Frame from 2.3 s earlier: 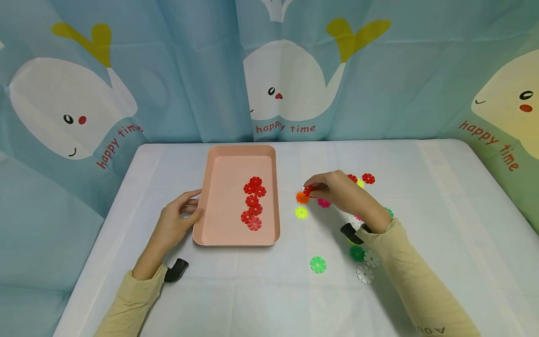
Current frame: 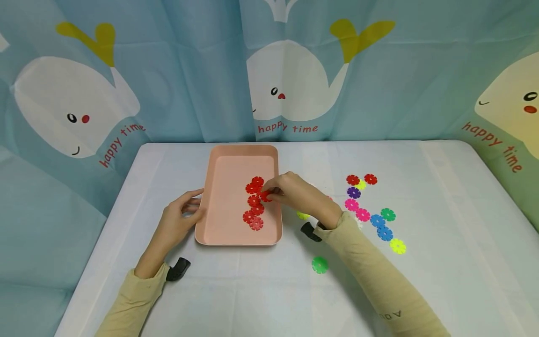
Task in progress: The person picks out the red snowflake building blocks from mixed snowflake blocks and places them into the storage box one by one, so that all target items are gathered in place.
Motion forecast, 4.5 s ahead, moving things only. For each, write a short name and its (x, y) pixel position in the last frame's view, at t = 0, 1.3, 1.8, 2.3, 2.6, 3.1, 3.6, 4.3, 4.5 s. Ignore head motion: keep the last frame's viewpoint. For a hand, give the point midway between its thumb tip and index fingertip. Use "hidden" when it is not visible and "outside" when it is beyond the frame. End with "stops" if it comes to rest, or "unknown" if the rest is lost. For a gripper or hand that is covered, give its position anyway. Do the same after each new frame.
right hand: (275, 199) (269, 202) (268, 201) (268, 199) (269, 200) (275, 200) (282, 199) (299, 198) (305, 197)

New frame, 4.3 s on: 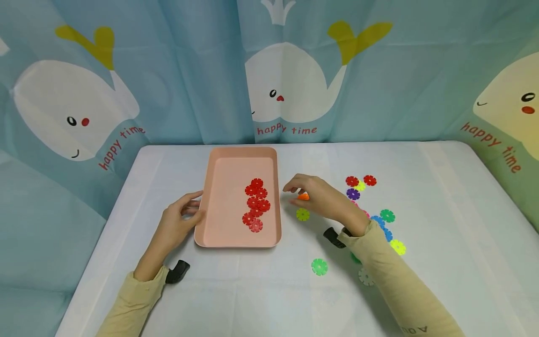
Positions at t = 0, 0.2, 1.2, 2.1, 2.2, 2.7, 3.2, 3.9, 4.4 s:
right hand: (298, 199) (304, 199) (326, 196) (337, 194) (338, 193) (347, 189) (354, 184) stops

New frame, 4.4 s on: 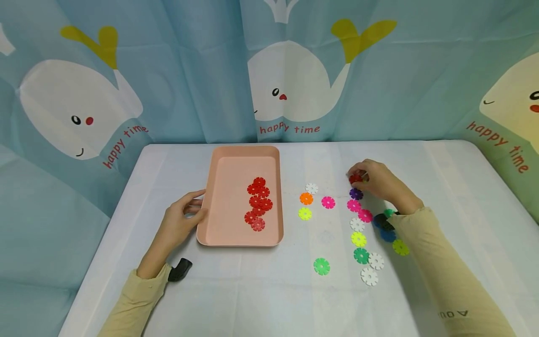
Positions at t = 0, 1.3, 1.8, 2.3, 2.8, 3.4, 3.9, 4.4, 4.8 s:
red snowflake block: (355, 178) (348, 179) (336, 179) (324, 183) (313, 183) (298, 182) (286, 179) (282, 177) (276, 175)
right hand: (360, 181) (355, 182) (343, 182) (332, 182) (320, 183) (303, 181) (292, 179) (289, 177) (284, 175)

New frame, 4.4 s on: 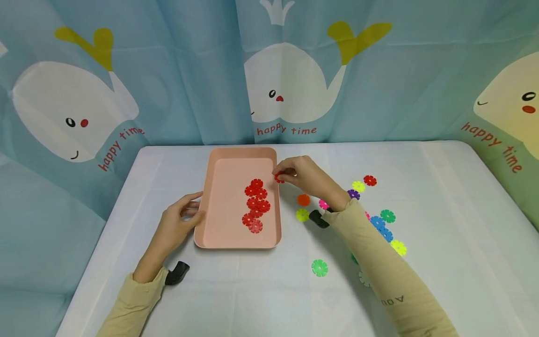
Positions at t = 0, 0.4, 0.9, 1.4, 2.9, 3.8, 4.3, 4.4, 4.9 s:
red snowflake block: (280, 178) (274, 176) (266, 173) (261, 172) stops
right hand: (286, 178) (281, 176) (273, 171) (268, 169) (262, 170) (270, 172) (283, 174) (286, 174) (304, 171)

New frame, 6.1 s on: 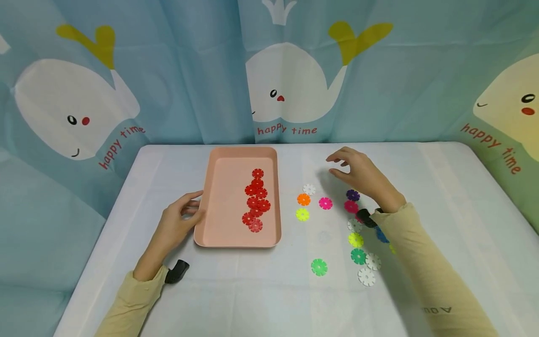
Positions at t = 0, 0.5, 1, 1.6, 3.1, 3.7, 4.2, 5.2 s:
right hand: (340, 168) (352, 170) (363, 173) (368, 175) (379, 182) (381, 185) (381, 184) (371, 179)

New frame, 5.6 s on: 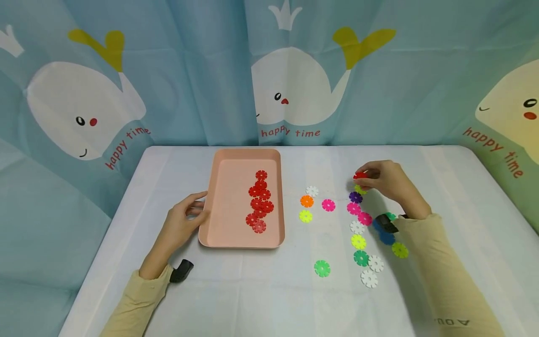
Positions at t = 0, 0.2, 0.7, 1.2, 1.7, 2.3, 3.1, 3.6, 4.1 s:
red snowflake block: (360, 176) (355, 175) (343, 175) (337, 177) (322, 179) (305, 182) (288, 186) (277, 189) (267, 193)
right hand: (365, 180) (361, 179) (351, 177) (344, 178) (330, 182) (314, 183) (296, 187) (285, 189) (275, 194)

